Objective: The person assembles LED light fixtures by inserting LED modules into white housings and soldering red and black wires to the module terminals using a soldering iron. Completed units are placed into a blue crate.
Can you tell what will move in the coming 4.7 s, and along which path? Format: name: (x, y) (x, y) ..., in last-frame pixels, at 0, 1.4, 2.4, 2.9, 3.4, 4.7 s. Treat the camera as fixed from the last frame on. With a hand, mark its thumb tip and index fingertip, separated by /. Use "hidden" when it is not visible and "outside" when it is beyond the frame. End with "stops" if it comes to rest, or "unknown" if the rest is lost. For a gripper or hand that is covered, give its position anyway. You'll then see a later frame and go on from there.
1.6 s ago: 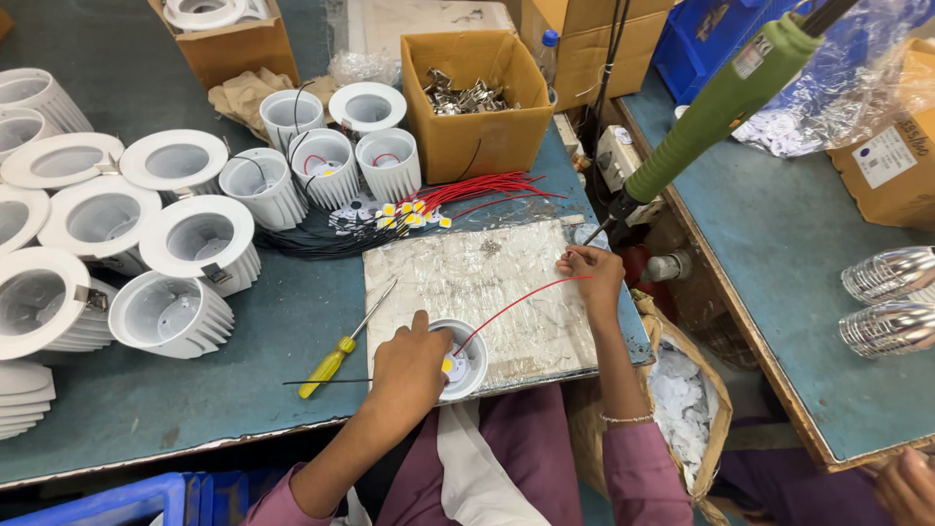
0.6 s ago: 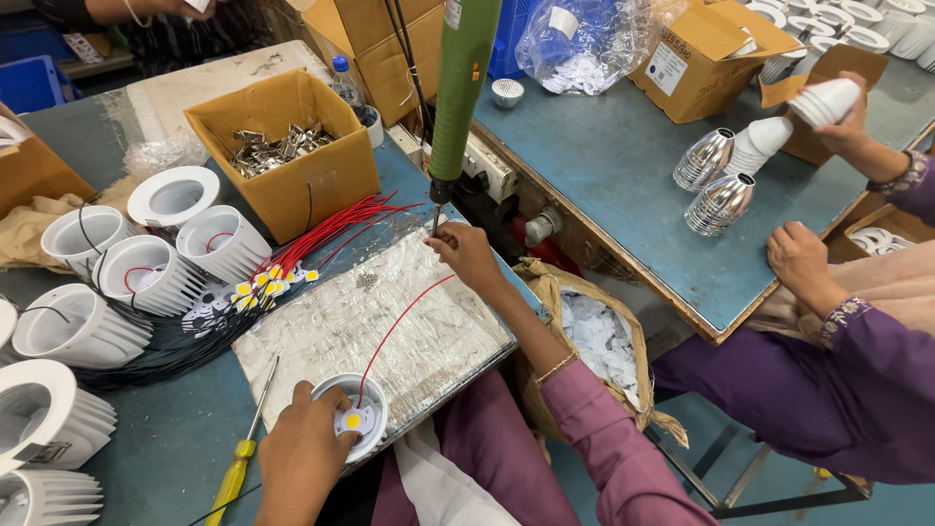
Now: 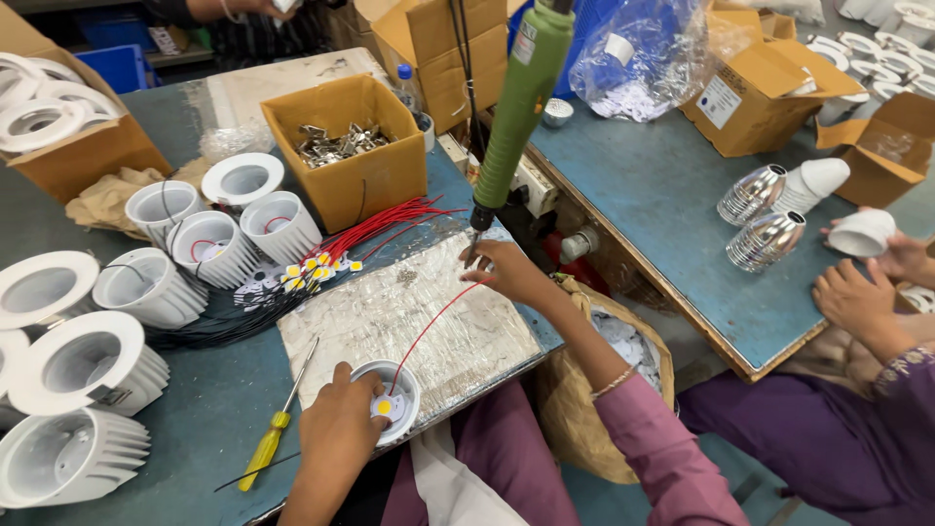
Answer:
green electric screwdriver: (520, 105) (518, 288) (388, 293) (380, 305) (382, 307) (449, 232)
white ribbed housing with wired LED module: (384, 403) (400, 392) stops
right hand: (462, 279)/(462, 258) (685, 289)/(539, 281) (498, 310)/(419, 303) (497, 328)/(417, 313) (494, 331)/(416, 316) (564, 235)/(459, 250)

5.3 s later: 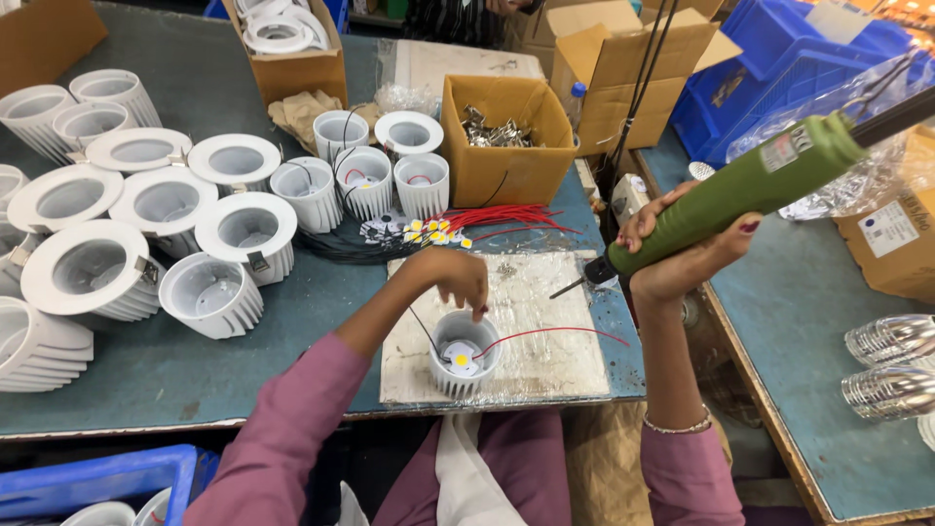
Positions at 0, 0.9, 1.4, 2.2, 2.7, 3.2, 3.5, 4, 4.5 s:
green electric screwdriver: (730, 194) (715, 213) (711, 217) (712, 214) (736, 209) (746, 209) (768, 208) (744, 202) (708, 217)
left hand: (475, 311)/(476, 317) (491, 265)/(492, 262) (485, 271)/(482, 260) (524, 300)/(524, 295) (541, 326)/(532, 313) (541, 325)/(531, 311) (544, 321)/(538, 303) (498, 398)/(411, 321) (469, 389)/(418, 301)
right hand: (764, 232)/(671, 210) (744, 236)/(664, 222) (743, 242)/(658, 227) (748, 235)/(661, 223) (775, 240)/(675, 214) (791, 247)/(679, 219) (815, 248)/(695, 224) (807, 240)/(672, 222) (793, 263)/(652, 246)

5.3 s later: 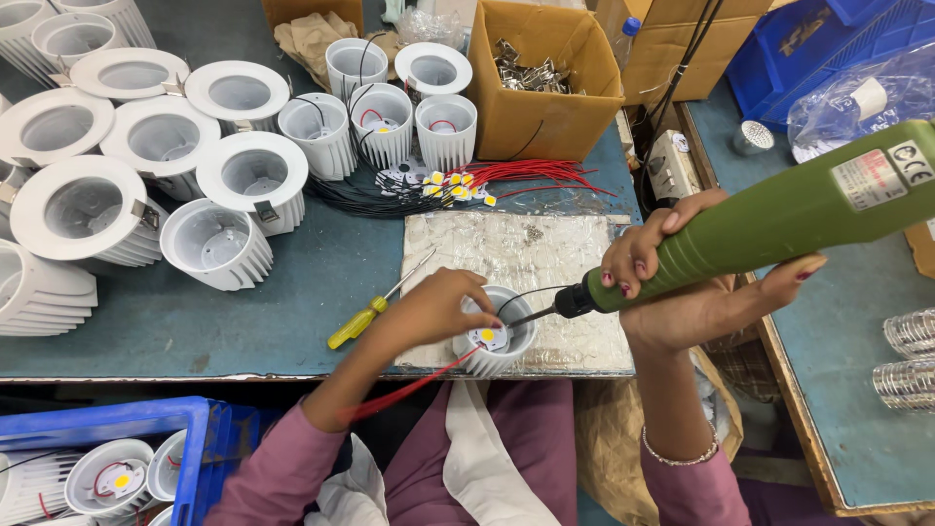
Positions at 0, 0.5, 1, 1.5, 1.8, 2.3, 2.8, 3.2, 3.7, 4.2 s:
green electric screwdriver: (774, 219) (774, 221) (747, 225) (727, 229) (718, 231) (696, 234) (618, 214) (618, 200) (618, 192) (623, 206)
left hand: (492, 327)/(491, 313) (485, 345)/(483, 314) stops
right hand: (840, 270)/(675, 248) (838, 270)/(675, 248) (810, 272)/(664, 251) (794, 270)/(650, 253) (769, 278)/(633, 256) (738, 281)/(617, 249) (651, 254)/(553, 240) (643, 250)/(549, 234) (618, 236)/(550, 222) (638, 247)/(556, 231)

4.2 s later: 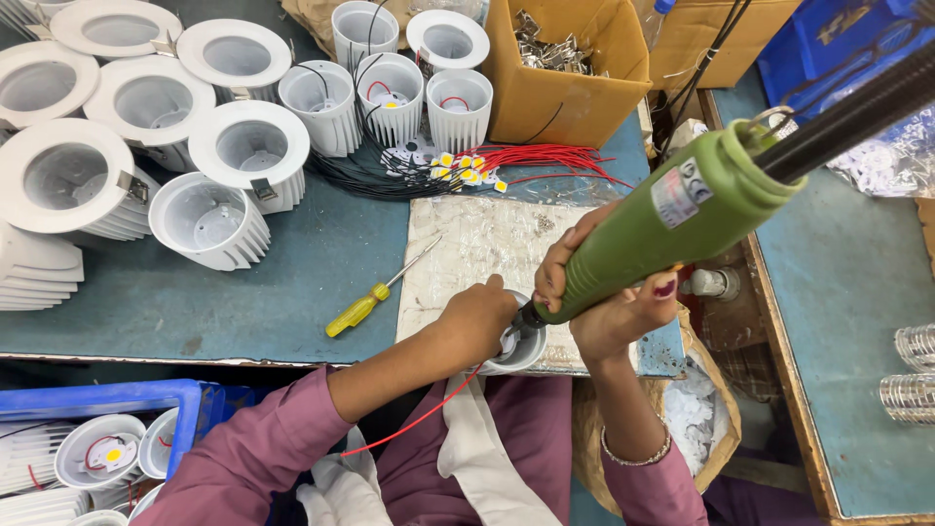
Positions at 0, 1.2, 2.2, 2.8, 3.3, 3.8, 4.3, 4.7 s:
green electric screwdriver: (660, 224) (675, 236) (667, 241) (649, 228) (669, 248) (685, 260) (699, 262) (693, 243)
right hand: (677, 276)/(579, 241) (702, 299)/(596, 253) (692, 308)/(589, 251) (683, 286)/(569, 247) (712, 305)/(584, 257) (736, 319)/(589, 275) (755, 332)/(599, 284) (732, 301)/(594, 266)

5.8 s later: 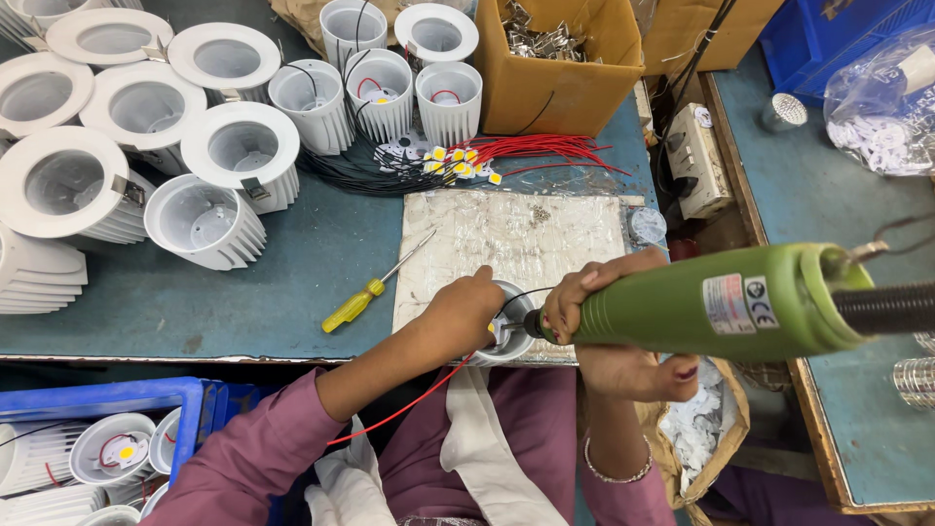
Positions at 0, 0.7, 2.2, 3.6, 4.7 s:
green electric screwdriver: (694, 304) (678, 290) (641, 240) (689, 268) (653, 258)
right hand: (705, 374)/(602, 287) (704, 373)/(589, 279) (668, 302)/(558, 254) (722, 329)/(601, 266) (700, 332)/(564, 271)

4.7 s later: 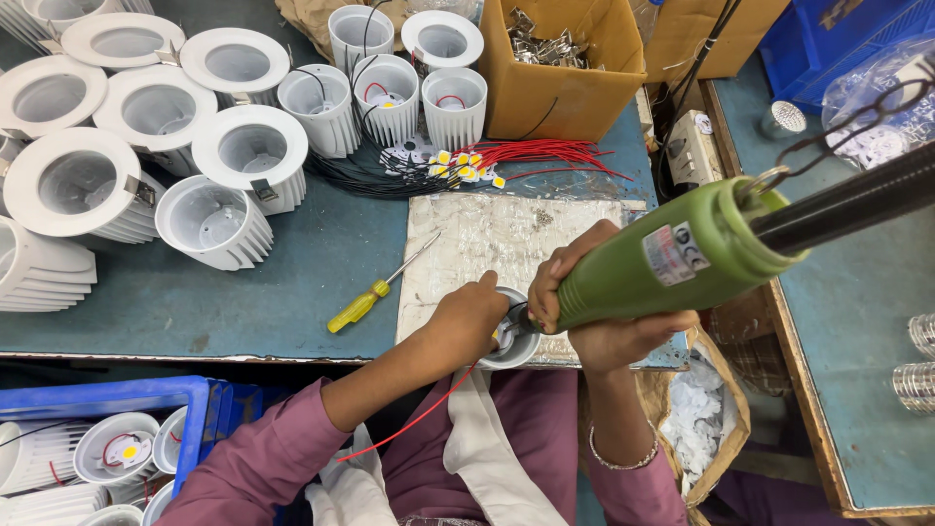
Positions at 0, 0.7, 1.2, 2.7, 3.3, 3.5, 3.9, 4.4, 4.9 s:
green electric screwdriver: (657, 260) (659, 253) (664, 262) (680, 247) (679, 260) (664, 253) (613, 269) (658, 229) (624, 276)
left hand: (488, 344)/(494, 318) (490, 344)/(497, 319) (491, 343)/(497, 317) (503, 378)/(492, 287) stops
right hand: (704, 333)/(568, 273) (683, 314)/(572, 266) (685, 335)/(577, 265) (713, 308)/(582, 255) (705, 311)/(577, 284) (606, 285)/(564, 289) (516, 329)/(523, 305) (573, 284)/(560, 259) (514, 299)/(532, 282)

